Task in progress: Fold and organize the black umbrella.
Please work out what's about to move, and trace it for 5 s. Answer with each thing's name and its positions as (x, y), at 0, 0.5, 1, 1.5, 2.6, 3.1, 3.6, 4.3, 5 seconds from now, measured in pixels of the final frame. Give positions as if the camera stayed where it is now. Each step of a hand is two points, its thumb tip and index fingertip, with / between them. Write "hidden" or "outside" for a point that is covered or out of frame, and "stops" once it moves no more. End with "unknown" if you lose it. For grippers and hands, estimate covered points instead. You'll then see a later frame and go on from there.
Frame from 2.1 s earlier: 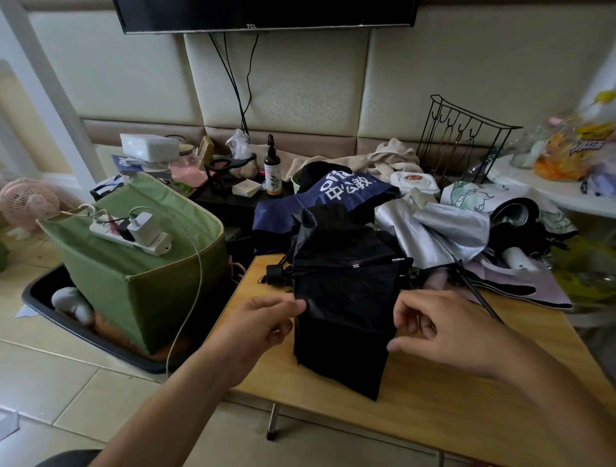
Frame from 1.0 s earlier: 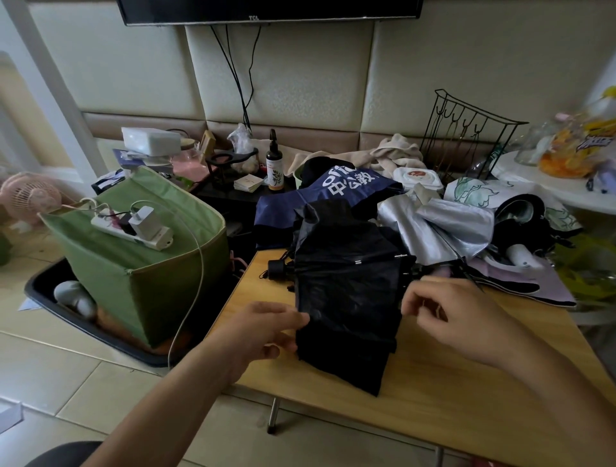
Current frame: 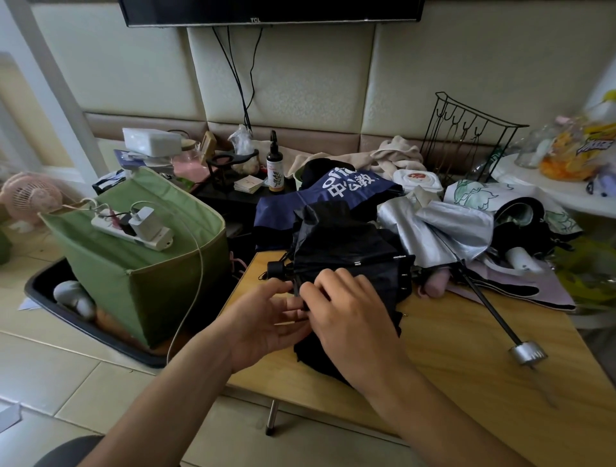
black folding umbrella: (348, 268) (347, 279) (345, 284) (346, 284) (344, 291) (345, 289) (345, 287) (344, 292) (345, 294)
left hand: (296, 288)/(308, 307) (296, 268)/(304, 284) (305, 281)/(307, 280) (301, 278)/(303, 280) (345, 349)/(335, 291) (345, 347)/(335, 290) (346, 346)/(336, 290) (293, 291)/(305, 289) (311, 290)/(325, 266)
right hand: (315, 309)/(311, 303) (307, 321)/(306, 328) (307, 343)/(302, 347) (296, 340)/(302, 335) (370, 253)/(366, 244) (361, 232)/(358, 243) (343, 254)/(349, 247) (358, 306)/(358, 312) (364, 286)/(334, 287)

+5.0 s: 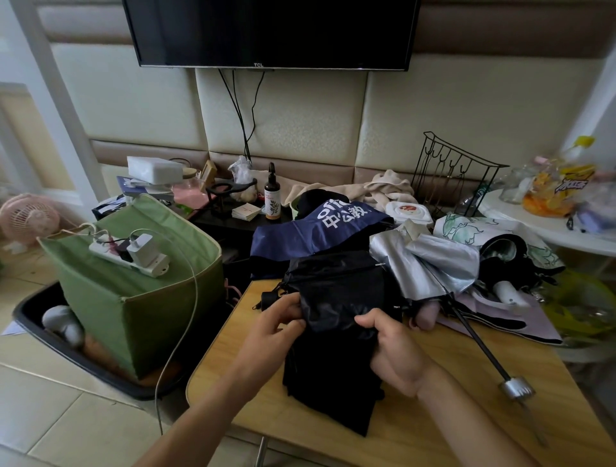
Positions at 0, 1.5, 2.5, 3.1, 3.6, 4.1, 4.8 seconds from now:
black folding umbrella: (337, 325) (352, 330) (339, 313) (343, 325) (340, 330) stops
left hand: (304, 322)/(318, 298) (338, 323)/(332, 289) (356, 368)/(345, 317) (355, 368)/(343, 326) (355, 368)/(347, 321) (349, 366)/(347, 320) (307, 318)/(310, 312)
right hand: (355, 319)/(326, 318) (367, 384)/(384, 387) (356, 273)/(351, 272) (341, 284)/(340, 293) (338, 300)/(334, 300) (358, 321)/(340, 314) (354, 312)/(332, 311)

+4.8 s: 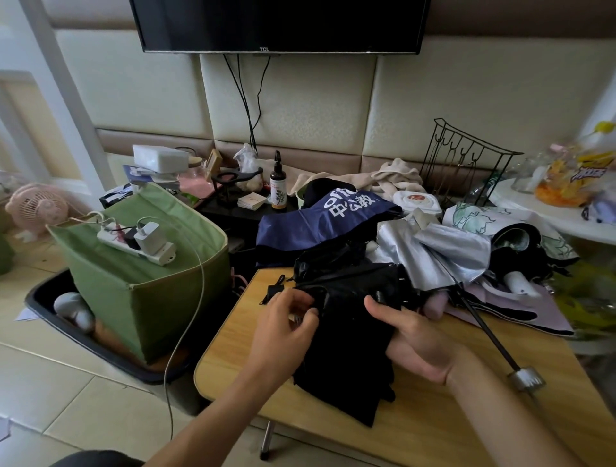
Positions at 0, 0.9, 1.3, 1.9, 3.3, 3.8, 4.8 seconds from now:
left hand: (314, 306)/(317, 300) (328, 326)/(323, 340) (320, 340)/(316, 337) (312, 348)/(296, 328) (368, 365)/(359, 315) (367, 366)/(359, 313) (356, 348)/(358, 322)
right hand: (362, 301)/(339, 300) (376, 342)/(377, 346) (384, 348)/(377, 352) (387, 366)/(409, 381) (349, 259)/(355, 275) (346, 247)/(355, 262) (346, 306)/(338, 297)

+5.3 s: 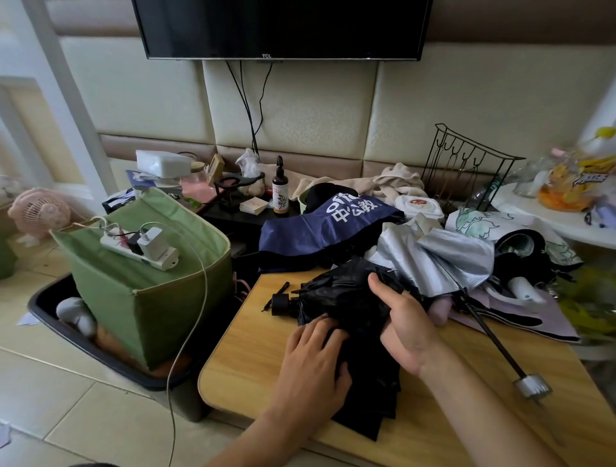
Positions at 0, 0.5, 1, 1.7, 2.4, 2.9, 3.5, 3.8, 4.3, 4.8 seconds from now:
black folding umbrella: (356, 327) (353, 330) (350, 330) (351, 332) (352, 335) (366, 336) (373, 334) (371, 334) (375, 329) (375, 342)
left hand: (348, 366)/(352, 341) (311, 323)/(316, 316) (321, 303)/(331, 307) (319, 326)/(317, 335) (319, 335)/(315, 355) (357, 311)/(357, 282) (375, 353)/(365, 306) (376, 355)/(367, 307) (375, 356)/(366, 308) (373, 373)/(365, 326)
right hand: (367, 275)/(350, 278) (354, 294)/(338, 292) (362, 290)/(338, 292) (385, 303)/(376, 314) (383, 354)/(411, 372) (388, 390)/(404, 388) (370, 272)/(362, 263) (358, 271)/(368, 287) (356, 279)/(359, 278) (357, 292)/(360, 264)

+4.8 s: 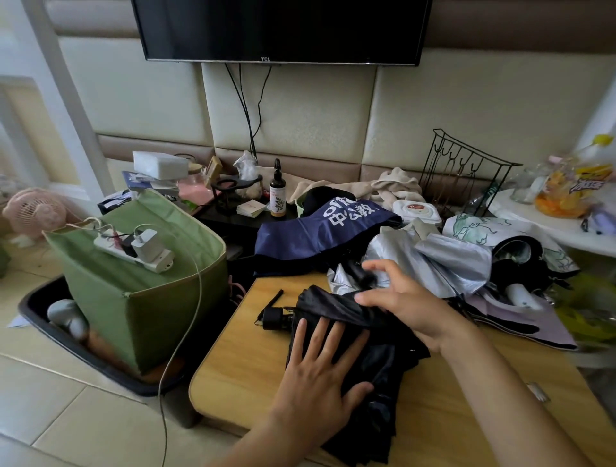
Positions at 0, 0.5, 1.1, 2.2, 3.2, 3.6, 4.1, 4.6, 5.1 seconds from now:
black folding umbrella: (371, 349) (371, 340) (375, 339) (352, 362) (364, 356) (367, 354) (363, 342) (352, 361) (351, 362)
left hand: (368, 381)/(361, 332) (368, 382)/(362, 330) (369, 382)/(364, 328) (323, 312)/(326, 309) (341, 347)/(325, 328) (355, 369)/(341, 344) (354, 375)/(345, 348) (327, 344)/(303, 290) (329, 340)/(310, 311)
right hand: (352, 298)/(356, 269) (376, 262)/(368, 251) (384, 250)/(377, 240) (362, 303)/(357, 304) (372, 270)/(350, 272) (363, 276)/(333, 294) (377, 267)/(353, 263) (363, 293)/(362, 288) (356, 264)/(366, 254)

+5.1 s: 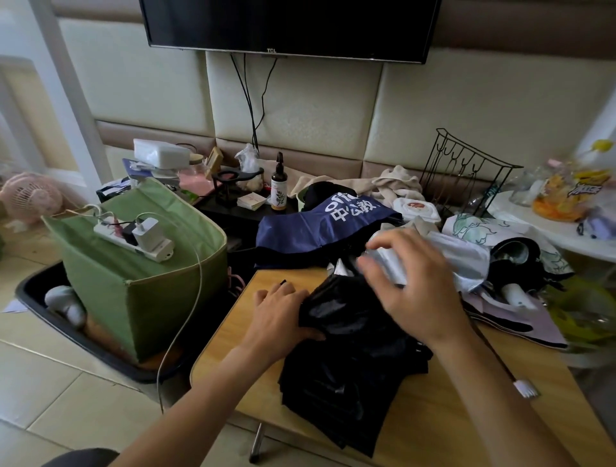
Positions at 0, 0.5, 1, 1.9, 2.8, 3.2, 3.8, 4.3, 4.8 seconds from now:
black folding umbrella: (351, 354) (347, 357) (345, 358) (347, 353) (348, 366) (355, 369) (348, 375) (354, 339) (355, 332)
left hand: (329, 333)/(311, 304) (327, 326)/(311, 288) (313, 279)/(315, 287) (307, 284)/(310, 275) (311, 357)/(295, 333) (338, 357)/(336, 319) (335, 380)/(333, 351) (302, 312)/(293, 310) (289, 291)/(299, 318)
right hand: (361, 259)/(370, 249) (348, 297)/(349, 295) (342, 282)/(345, 270) (381, 287)/(380, 276) (389, 403)/(411, 409) (392, 410)/(407, 423) (349, 374)/(357, 331) (357, 334)/(368, 317) (374, 328)/(371, 324)

